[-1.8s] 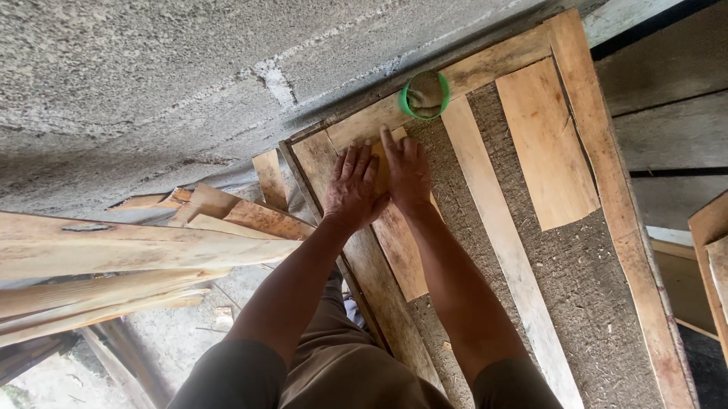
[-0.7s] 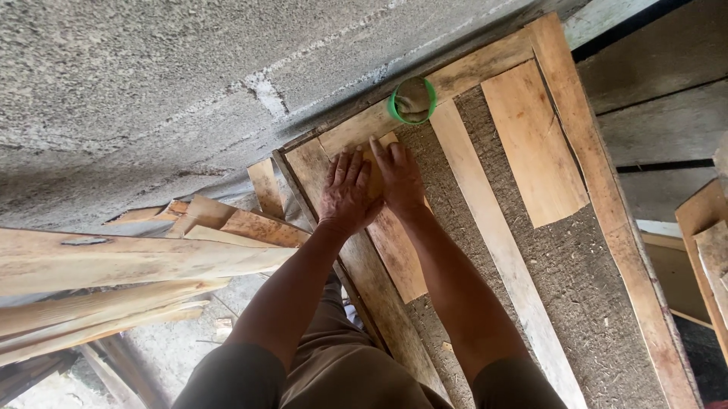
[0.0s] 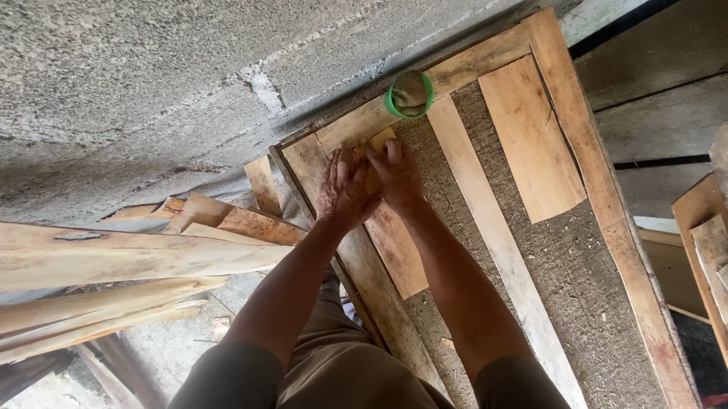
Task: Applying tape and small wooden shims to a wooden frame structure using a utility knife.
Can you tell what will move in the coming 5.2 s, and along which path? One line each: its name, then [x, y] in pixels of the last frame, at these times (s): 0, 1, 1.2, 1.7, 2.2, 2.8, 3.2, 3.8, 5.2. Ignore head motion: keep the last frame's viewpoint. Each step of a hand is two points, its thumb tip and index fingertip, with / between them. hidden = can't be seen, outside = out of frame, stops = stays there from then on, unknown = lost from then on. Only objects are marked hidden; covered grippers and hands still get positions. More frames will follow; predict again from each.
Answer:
short wide veneer sheet with dark stains: [392, 232] [389, 231] [390, 230] [397, 206] [397, 209] [395, 213] [394, 218] [402, 200] [402, 200]
small piece of brown paper tape: hidden hidden hidden [469, 369] [469, 369] [469, 369] [469, 369] hidden [486, 364]
left hand: [381, 194]/[365, 150] [373, 184]/[352, 149] [374, 191]/[353, 151] [382, 195]/[357, 151] [376, 191]/[353, 158] [372, 260]/[370, 227] [372, 262]/[369, 232] [336, 331]/[331, 325] outside
right hand: [381, 167]/[364, 135] [368, 171]/[361, 145] [367, 177]/[357, 151] [405, 238]/[438, 215] [402, 264]/[446, 245] [417, 278]/[457, 269] [415, 283]/[455, 273] [438, 340]/[479, 337] [478, 359]/[480, 359]

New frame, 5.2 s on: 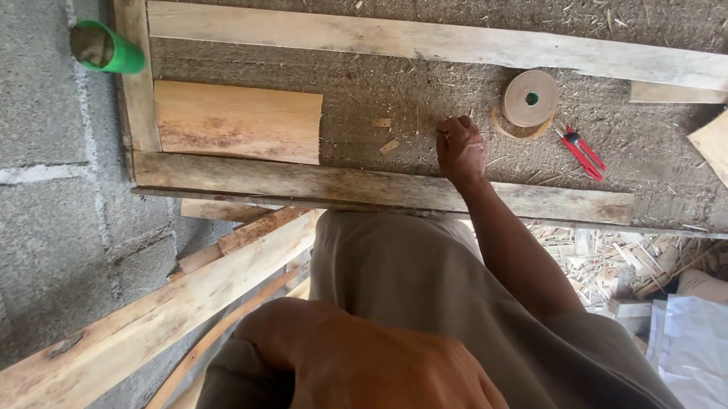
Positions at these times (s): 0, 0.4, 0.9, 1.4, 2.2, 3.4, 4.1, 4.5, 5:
small piece of brown paper tape: [442, 128] [439, 141] [351, 152] [246, 147] [80, 53] [96, 43] [89, 42] [92, 45] [79, 58]
left hand: outside [368, 152]/[387, 178] [349, 146]/[354, 149] [248, 144]/[252, 145] [88, 58]/[89, 63] [92, 54]/[101, 73] [57, 56]/[76, 67] [97, 53]/[109, 58] [85, 68]/[95, 69]
right hand: [440, 133]/[442, 132] [444, 135]/[442, 136] [356, 152]/[357, 150] [259, 137]/[260, 135] [99, 47]/[98, 47] [118, 38]/[113, 13] [114, 35]/[96, 11] [109, 38]/[93, 12] [134, 49]/[74, 37]

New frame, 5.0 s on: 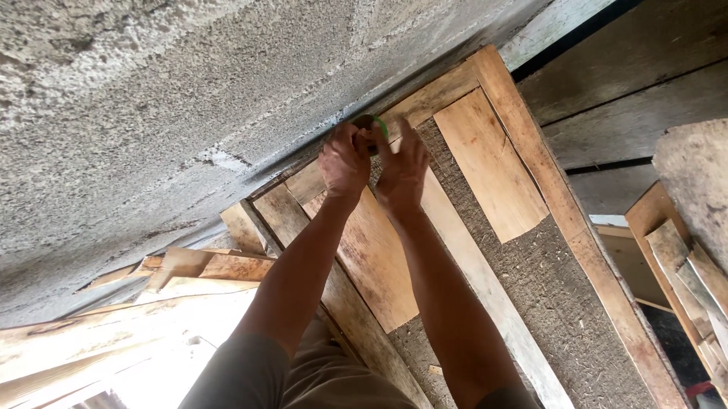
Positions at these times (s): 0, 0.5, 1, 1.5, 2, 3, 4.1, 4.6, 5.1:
small piece of brown paper tape: [366, 134] [365, 130] [362, 129] [351, 197] [321, 196] [313, 193] [305, 201] stops
left hand: [356, 131]/[358, 135] [352, 128]/[354, 131] [352, 129]/[349, 135] [344, 198]/[342, 203] [322, 247]/[312, 228] [317, 248]/[307, 228] [319, 247]/[306, 218] [321, 245]/[303, 215] [320, 246]/[309, 222]
right hand: [396, 169]/[381, 126] [391, 171]/[386, 127] [395, 151]/[398, 140] [358, 192]/[357, 194] [330, 193]/[330, 193] [319, 193]/[329, 191] [310, 197]/[319, 198] [312, 199]/[323, 198] [308, 194]/[326, 193]

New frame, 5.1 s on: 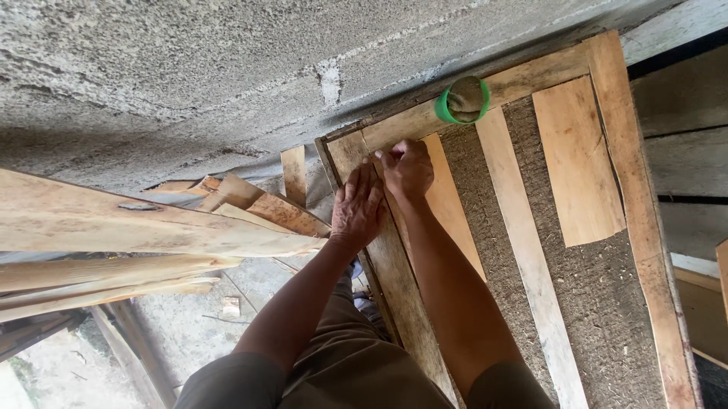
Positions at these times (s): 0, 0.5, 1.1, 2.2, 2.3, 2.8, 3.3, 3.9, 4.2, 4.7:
green cup with sponge: [464, 100] [464, 100] [464, 100] [464, 100] [464, 100] [464, 100] [464, 100] [444, 112] [408, 132] [386, 149]
left hand: [383, 202]/[379, 176] [380, 199]/[375, 162] [377, 205]/[366, 167] [380, 206]/[369, 167] [380, 207]/[368, 166] [377, 203]/[372, 166] [370, 205]/[361, 165] stops
right hand: [378, 152]/[395, 154] [380, 153]/[395, 155] [379, 152]/[395, 154] [383, 152]/[401, 153] [391, 155]/[401, 157] [388, 192]/[389, 156] [414, 186]/[438, 160] [429, 123]/[467, 83] [398, 152]/[423, 100] [375, 172]/[392, 122]

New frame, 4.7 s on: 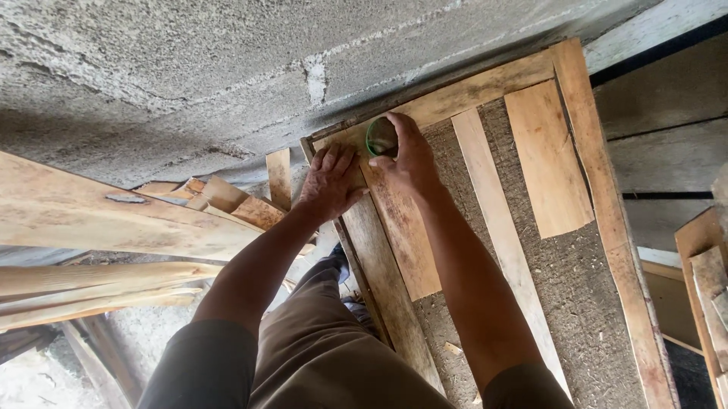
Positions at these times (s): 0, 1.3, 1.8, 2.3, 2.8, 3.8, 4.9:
green cup with sponge: [383, 136] [382, 139] [382, 140] [383, 139] [388, 142] [390, 143] [360, 139]
left hand: [367, 194]/[358, 153] [366, 192]/[353, 153] [361, 199]/[341, 159] [379, 195]/[366, 153] [381, 202]/[370, 152] [353, 232]/[328, 192] [288, 301]/[285, 298]
right hand: [373, 161]/[390, 111] [370, 167]/[389, 116] [371, 169]/[390, 117] [373, 167]/[392, 115] [376, 167]/[397, 118] [386, 175]/[400, 110] [422, 371]/[434, 364]

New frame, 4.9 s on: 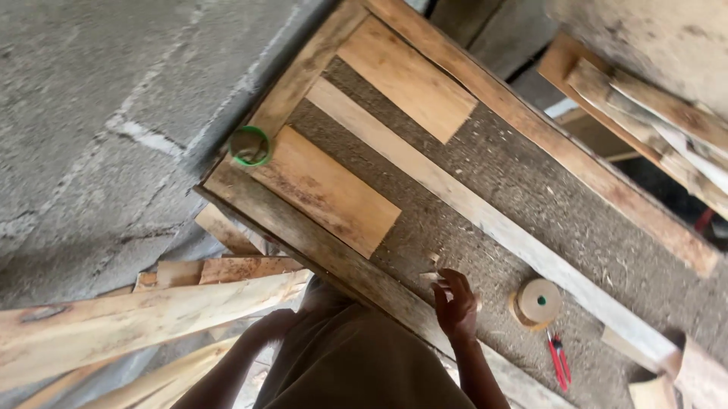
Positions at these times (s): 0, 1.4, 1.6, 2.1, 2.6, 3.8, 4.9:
small piece of brown paper tape: [478, 304] [478, 304] [478, 304] [490, 298] [442, 300] [435, 315] [428, 307]
left hand: [305, 321]/[305, 322] [493, 274]/[495, 277] [471, 270]/[467, 271] [429, 294]/[425, 289] [444, 311]/[439, 304] [440, 327]/[435, 323] [433, 326]/[427, 321]
right hand: [435, 284]/[441, 271] [580, 365]/[601, 360] [535, 336]/[532, 331] [497, 317]/[502, 312] [461, 322]/[458, 315] [456, 333]/[453, 327] [449, 324]/[444, 317]

